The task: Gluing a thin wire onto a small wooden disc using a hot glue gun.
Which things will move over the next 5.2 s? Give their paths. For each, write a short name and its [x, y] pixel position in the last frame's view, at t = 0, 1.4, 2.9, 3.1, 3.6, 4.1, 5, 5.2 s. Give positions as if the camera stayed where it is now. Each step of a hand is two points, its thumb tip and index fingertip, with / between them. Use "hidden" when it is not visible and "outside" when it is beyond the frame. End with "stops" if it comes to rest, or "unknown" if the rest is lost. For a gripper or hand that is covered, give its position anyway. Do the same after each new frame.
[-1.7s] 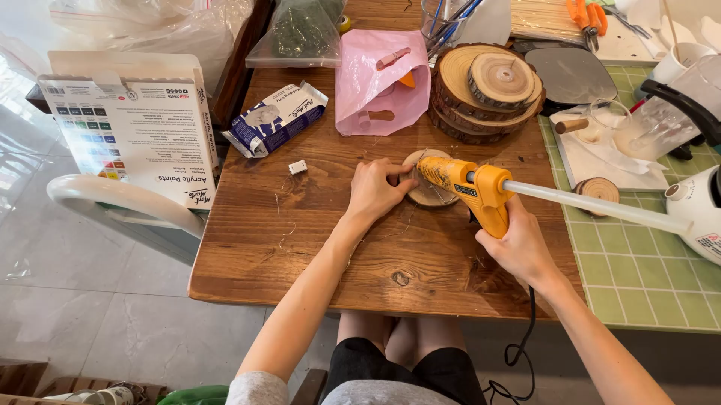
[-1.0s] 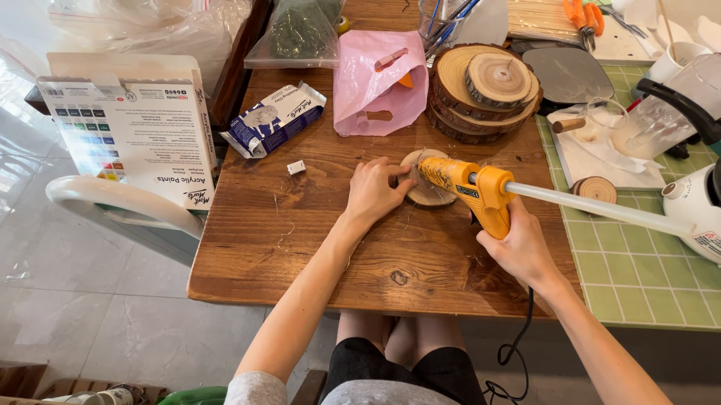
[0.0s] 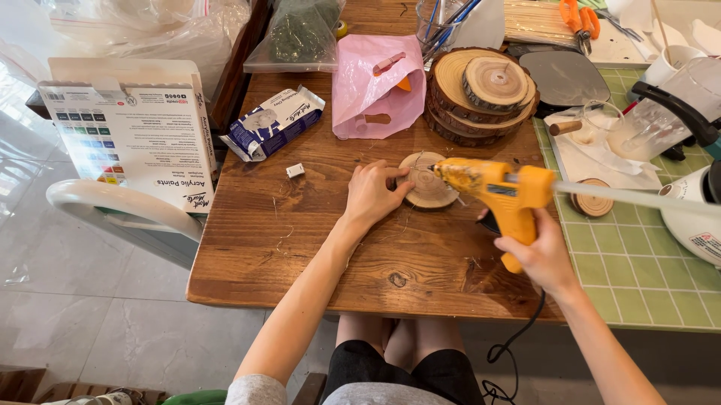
yellow hot glue gun: [504, 194] [557, 217] stops
left hand: [411, 184]/[404, 170] [409, 184]/[400, 170] [405, 175]/[399, 170] [402, 170]/[397, 173] [402, 176]/[401, 169] [409, 179]/[398, 171] stops
right hand: [499, 241]/[507, 202] [452, 184]/[456, 162] [411, 206]/[421, 191] [415, 195]/[421, 184] [422, 183]/[427, 182] [423, 183]/[428, 183] [422, 211]/[419, 203] [423, 209]/[422, 202]

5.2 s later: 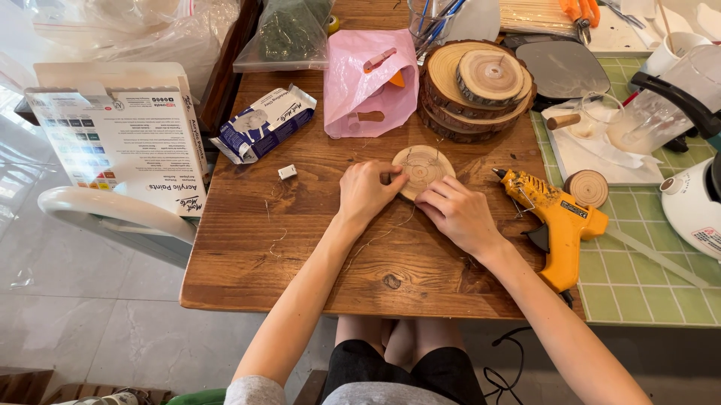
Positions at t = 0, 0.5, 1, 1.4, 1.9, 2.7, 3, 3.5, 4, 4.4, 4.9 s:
right hand: [422, 208]/[421, 201] [430, 201]/[429, 197] [431, 205]/[432, 202] [427, 202]/[427, 199] [422, 200]/[423, 198] [418, 203]/[420, 194] [426, 197]/[429, 193] [474, 169]/[480, 176] [419, 195]/[414, 178] stops

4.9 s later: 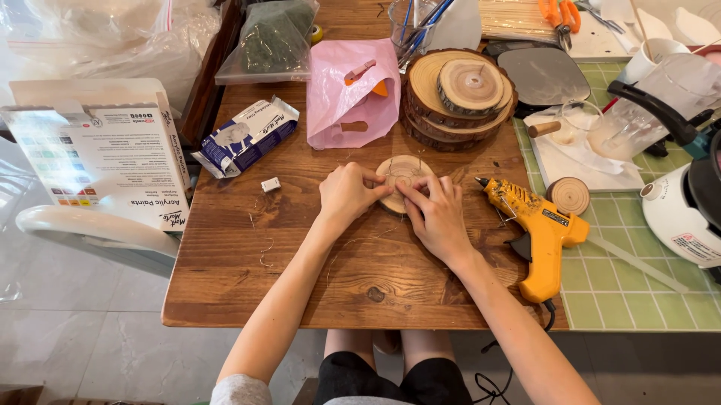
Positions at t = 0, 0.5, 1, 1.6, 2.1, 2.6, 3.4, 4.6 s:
right hand: [406, 203]/[397, 185] [404, 202]/[400, 184] [416, 196]/[408, 175] [406, 203]/[396, 186] [428, 186]/[433, 182] [429, 172]/[432, 163] [405, 197]/[395, 185] [404, 206]/[400, 186]

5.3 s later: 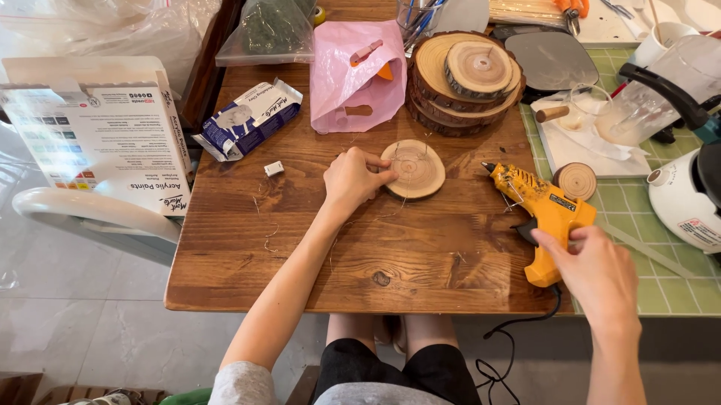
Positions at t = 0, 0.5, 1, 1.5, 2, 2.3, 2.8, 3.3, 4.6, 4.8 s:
yellow hot glue gun: [550, 207] [556, 200] [573, 167] [488, 178] [478, 179] [476, 178] [477, 178] [488, 177] stops
right hand: [540, 235]/[573, 241] [558, 236]/[566, 232] [558, 219]/[546, 180] [492, 220]/[481, 204] [481, 218]/[477, 210] stops

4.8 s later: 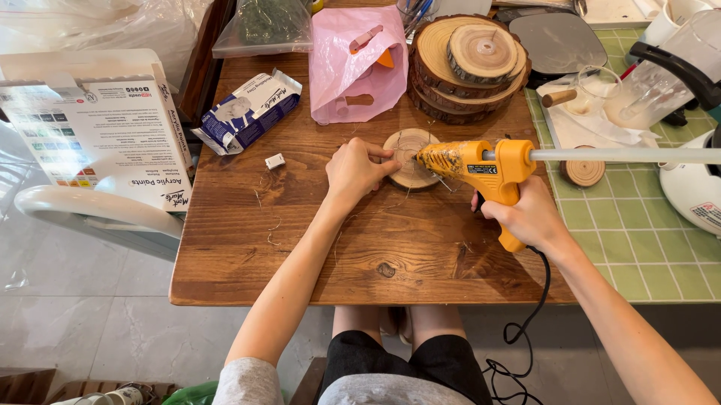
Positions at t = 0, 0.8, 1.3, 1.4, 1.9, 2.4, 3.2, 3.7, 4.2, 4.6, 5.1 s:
yellow hot glue gun: [487, 166] [486, 167] [486, 168] [485, 168] [489, 168] [490, 168] [488, 169] [491, 169] [563, 183] [558, 194] [558, 194]
right hand: [485, 209]/[477, 196] [485, 210]/[479, 200] [485, 210]/[477, 200] [484, 211]/[477, 200] [485, 211]/[479, 199] [486, 210]/[480, 201] [485, 211]/[479, 204] [489, 213]/[483, 202] [564, 194]/[553, 191] [535, 192]/[543, 192] [419, 174]/[415, 164]

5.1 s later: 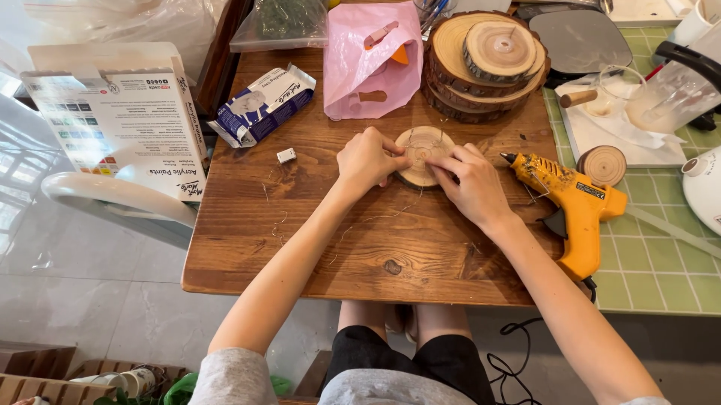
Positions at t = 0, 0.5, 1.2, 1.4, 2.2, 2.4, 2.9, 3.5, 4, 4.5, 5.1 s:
left hand: [409, 161]/[400, 155] [410, 162]/[399, 156] [410, 164]/[400, 158] [410, 165]/[401, 158] [409, 165]/[399, 153] [410, 165]/[400, 153] [409, 164]/[400, 152] [409, 163]/[411, 159] [407, 168]/[412, 166] [414, 175]/[411, 168] [423, 166]/[405, 167]

